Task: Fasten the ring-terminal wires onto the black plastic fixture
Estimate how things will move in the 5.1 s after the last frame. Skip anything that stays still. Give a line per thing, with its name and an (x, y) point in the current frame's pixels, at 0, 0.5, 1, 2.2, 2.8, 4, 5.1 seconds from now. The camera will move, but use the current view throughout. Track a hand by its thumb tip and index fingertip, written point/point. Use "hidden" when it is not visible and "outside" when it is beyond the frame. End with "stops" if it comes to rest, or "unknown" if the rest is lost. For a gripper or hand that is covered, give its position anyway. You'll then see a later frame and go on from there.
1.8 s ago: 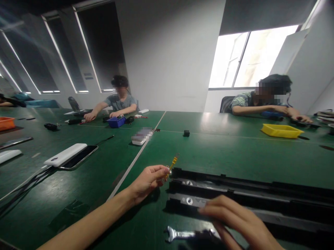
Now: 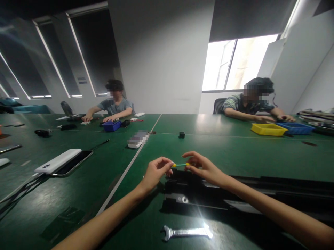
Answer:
green and yellow ring-terminal wire: (181, 165) (175, 170) (172, 176) (174, 179) stops
left hand: (173, 163)/(172, 166) (167, 168)/(165, 171) (165, 170)/(163, 175) (169, 172)/(165, 176) (168, 173)/(166, 175) (158, 169)/(162, 169) (160, 170)/(161, 170)
right hand: (187, 167)/(183, 158) (189, 170)/(185, 168) (189, 165)/(186, 167) (188, 180)/(185, 173) (188, 181)/(187, 174) (188, 180)/(184, 170) (189, 179)/(183, 168)

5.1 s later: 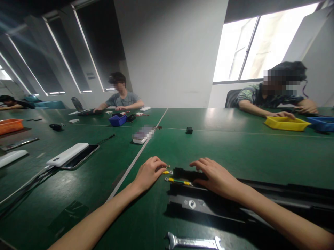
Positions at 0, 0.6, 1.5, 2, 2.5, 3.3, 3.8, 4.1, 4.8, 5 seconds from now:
small brass nut: hidden hidden hidden hidden hidden (171, 166) (175, 169) (178, 171) (186, 177) (186, 178)
left hand: (165, 168)/(167, 168) (165, 168)/(167, 169) (165, 168)/(166, 169) (165, 166)/(166, 169) (164, 165)/(166, 167) (169, 167)/(171, 167) (175, 175)/(179, 173) (179, 178)/(182, 177) (183, 181)/(186, 179) (183, 181)/(185, 177)
right hand: (197, 181)/(191, 167) (197, 180)/(191, 168) (197, 180)/(191, 170) (196, 180)/(191, 171) (197, 180)/(191, 171) (196, 175)/(191, 172) (194, 174)/(191, 172) (193, 172)/(190, 173) (192, 180)/(187, 178) (192, 181)/(187, 178)

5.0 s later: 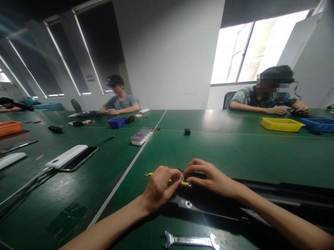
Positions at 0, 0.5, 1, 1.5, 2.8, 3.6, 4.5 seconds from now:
green and yellow ring-terminal wire: (182, 183) (182, 183) (182, 183) (182, 183) (182, 183) (173, 177) (170, 172)
small brass nut: (182, 178) (182, 178) hidden hidden (188, 179) (191, 170) (193, 168)
left hand: (180, 181)/(182, 177) (180, 180)/(182, 177) (184, 181)/(185, 181) (185, 182)/(186, 183) (166, 171)/(168, 172) (164, 177)/(168, 177) (166, 178)/(170, 178)
right hand: (188, 181)/(183, 178) (189, 181)/(185, 179) (189, 182)/(186, 183) (188, 183)/(186, 185) (191, 181)/(188, 181) (193, 172)/(191, 173) (196, 167)/(198, 174)

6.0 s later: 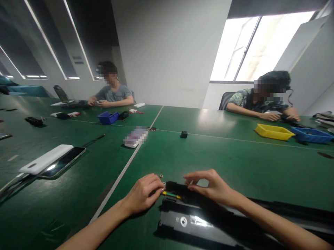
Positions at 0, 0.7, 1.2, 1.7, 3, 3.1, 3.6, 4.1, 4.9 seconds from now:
right hand: (190, 188)/(184, 181) (190, 192)/(187, 189) (190, 195)/(185, 194) (187, 199)/(184, 196) (185, 202)/(182, 199) (185, 202)/(182, 199) (184, 201)/(181, 199) (186, 201)/(181, 196) (190, 195)/(184, 194)

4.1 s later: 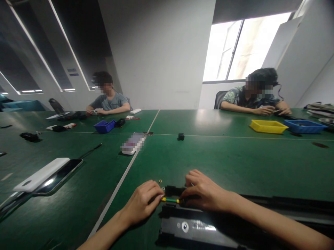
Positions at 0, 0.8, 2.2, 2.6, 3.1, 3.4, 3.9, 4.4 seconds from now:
right hand: (186, 205)/(182, 200) (190, 198)/(184, 198) (187, 204)/(184, 201) (186, 205)/(185, 201) (188, 205)/(184, 199) (190, 205)/(185, 201) (189, 202)/(186, 201) (188, 201)/(184, 200)

